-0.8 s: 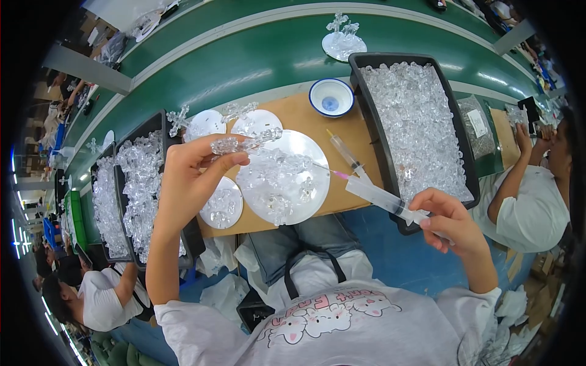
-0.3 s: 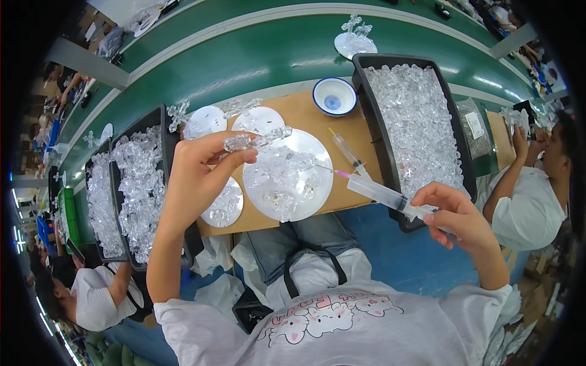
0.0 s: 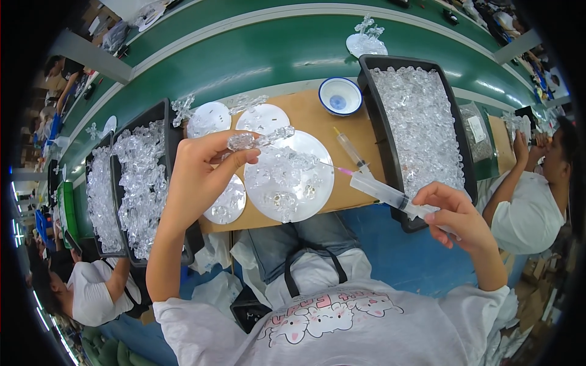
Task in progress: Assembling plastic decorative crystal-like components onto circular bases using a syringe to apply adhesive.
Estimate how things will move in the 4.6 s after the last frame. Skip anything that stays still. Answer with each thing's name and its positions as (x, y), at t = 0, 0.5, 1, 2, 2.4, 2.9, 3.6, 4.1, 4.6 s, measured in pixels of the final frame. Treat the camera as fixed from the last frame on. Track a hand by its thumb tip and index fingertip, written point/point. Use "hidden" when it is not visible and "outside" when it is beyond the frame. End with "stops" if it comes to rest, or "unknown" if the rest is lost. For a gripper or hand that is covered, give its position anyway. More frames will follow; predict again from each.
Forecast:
large syringe with pink needle: (385, 193) (389, 194) (378, 206) (379, 207) (379, 206) (384, 203) (390, 188) (415, 167) (418, 170)
crystal cross ornament on round base: (287, 173) (283, 169) (288, 165) (291, 166) (293, 164) (300, 162) (297, 145) (284, 48) (276, 55)
left hand: (248, 152)/(253, 141) (237, 148)/(240, 139) (229, 144)/(229, 128) (233, 144)/(235, 137) (235, 140)/(237, 134) (240, 136)/(241, 134) (247, 118)/(248, 113) (277, 29)/(272, 29) (231, 87)/(232, 72)
right hand: (428, 219)/(419, 204) (432, 222)/(424, 206) (423, 230)/(412, 214) (423, 231)/(412, 216) (421, 229)/(414, 215) (424, 227)/(415, 212) (427, 217)/(420, 201) (444, 207)/(442, 188) (444, 207)/(442, 188)

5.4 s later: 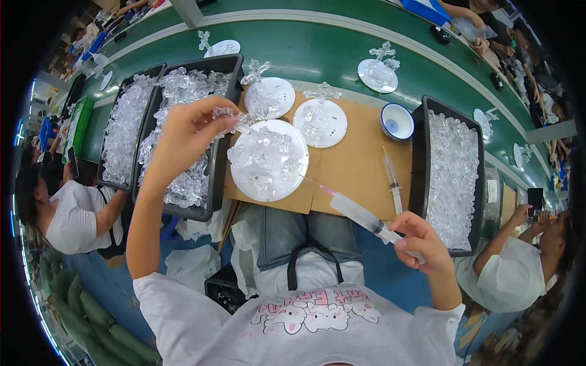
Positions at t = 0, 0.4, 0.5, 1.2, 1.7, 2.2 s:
large syringe with pink needle: (361, 216) (364, 221) (365, 220) (365, 220) (365, 221) (372, 229)
crystal cross ornament on round base: (268, 158) (275, 161) (276, 160) (276, 158) (278, 161) (279, 172)
right hand: (399, 245)/(395, 229) (402, 250)/(396, 234) (402, 250)/(398, 234) (402, 250)/(399, 235) (404, 253)/(401, 238) (413, 259)/(410, 243)

